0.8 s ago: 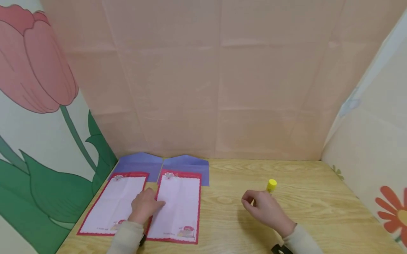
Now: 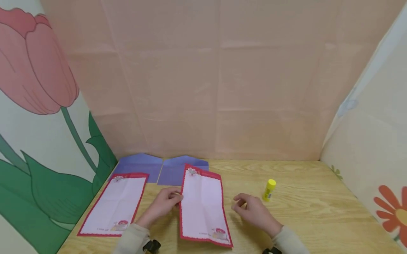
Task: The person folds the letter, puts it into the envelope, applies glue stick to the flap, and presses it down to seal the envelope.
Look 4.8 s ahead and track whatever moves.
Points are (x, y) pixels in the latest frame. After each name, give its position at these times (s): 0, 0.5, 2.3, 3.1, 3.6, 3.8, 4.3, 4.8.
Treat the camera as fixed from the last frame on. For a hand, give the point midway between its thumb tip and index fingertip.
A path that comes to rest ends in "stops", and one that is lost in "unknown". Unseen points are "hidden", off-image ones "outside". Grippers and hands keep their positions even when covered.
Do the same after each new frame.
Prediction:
white letter sheet with red border: (203, 205) (211, 203) (216, 219) (216, 218) (212, 219) (210, 218) (210, 233) (212, 223)
left hand: (191, 196) (197, 196) (200, 198) (211, 204) (214, 208) (212, 209) (217, 219) (214, 211)

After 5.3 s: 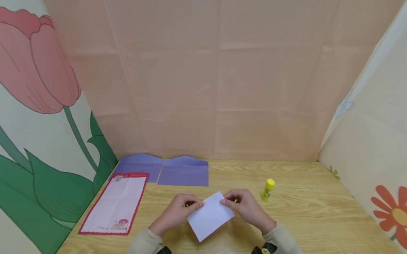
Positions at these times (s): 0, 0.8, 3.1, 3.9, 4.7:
white letter sheet with red border: (211, 217) (216, 200) hidden (227, 198) (228, 188)
purple envelope: (184, 172) (184, 172) (197, 195) (207, 208) (208, 208)
left hand: (212, 205) (206, 200) (203, 219) (199, 209) (198, 209)
right hand: (228, 202) (238, 190) unknown

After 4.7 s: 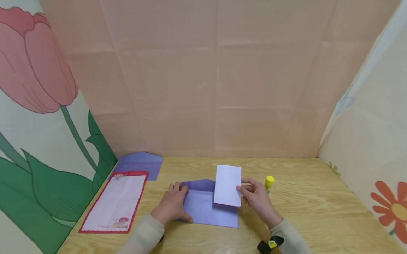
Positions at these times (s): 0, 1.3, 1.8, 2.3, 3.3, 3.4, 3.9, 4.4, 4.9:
white letter sheet with red border: (228, 186) (211, 186) (205, 189) (200, 192) hidden hidden hidden hidden hidden
purple envelope: (207, 205) (210, 208) (210, 208) (210, 209) (215, 196) (214, 191) stops
left hand: (198, 207) (199, 206) (199, 206) (199, 205) (197, 188) (195, 184) (203, 192) stops
right hand: (246, 185) (229, 184) (222, 190) (216, 196) (224, 190) (227, 187) (228, 187) (228, 189) (230, 191)

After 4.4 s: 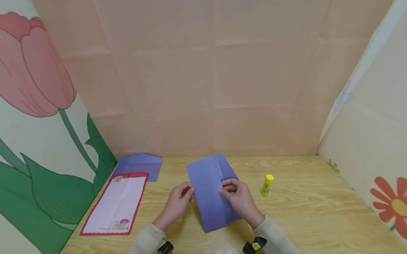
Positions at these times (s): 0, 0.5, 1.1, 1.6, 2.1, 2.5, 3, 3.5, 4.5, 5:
purple envelope: (214, 192) (215, 192) (215, 191) (210, 191) (210, 199) (211, 195) (212, 192) (214, 192) (218, 189) (218, 189)
left hand: (202, 191) (205, 190) (204, 192) (204, 198) (205, 208) (199, 204) (204, 213) (206, 215) (207, 213) (205, 206)
right hand: (228, 189) (230, 190) (229, 188) (228, 196) (225, 219) (231, 215) (239, 208) (240, 205) (277, 176) (274, 187)

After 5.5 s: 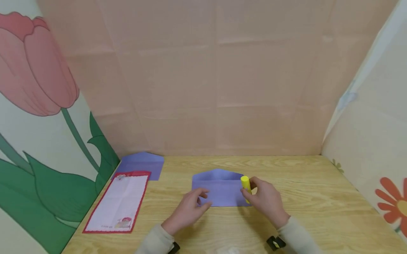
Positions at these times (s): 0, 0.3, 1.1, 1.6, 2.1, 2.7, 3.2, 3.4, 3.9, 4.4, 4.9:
yellow glue stick: (247, 190) (231, 195) (219, 204) (218, 205) (219, 208) (223, 195) (220, 190) (217, 186) (212, 179) (202, 178) (196, 178)
yellow glue stick cap: (245, 180) (227, 185) (211, 194) (210, 194) (203, 189) (180, 194) stops
left hand: (219, 197) (224, 193) (223, 194) (221, 194) (213, 189) (187, 196) (202, 205) (208, 214) (208, 215) (209, 214) (212, 216)
right hand: (252, 188) (235, 195) (223, 206) (220, 208) (222, 209) (226, 198) (224, 191) (222, 187) (216, 180) (207, 178) (201, 179)

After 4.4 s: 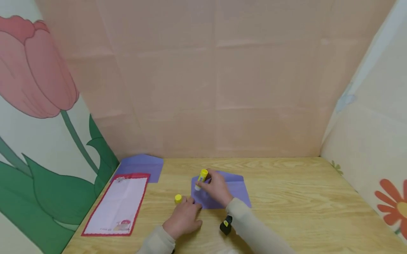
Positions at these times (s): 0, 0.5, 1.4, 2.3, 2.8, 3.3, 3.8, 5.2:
yellow glue stick: (201, 180) (195, 180) (210, 182) (232, 181) (241, 180) (245, 179) (255, 171) (236, 187)
left hand: (208, 216) (211, 218) (213, 218) (213, 217) (213, 217) (214, 218) (213, 216) (189, 199)
right hand: (206, 180) (201, 180) (215, 183) (236, 181) (246, 182) (251, 180) (259, 173) (243, 186)

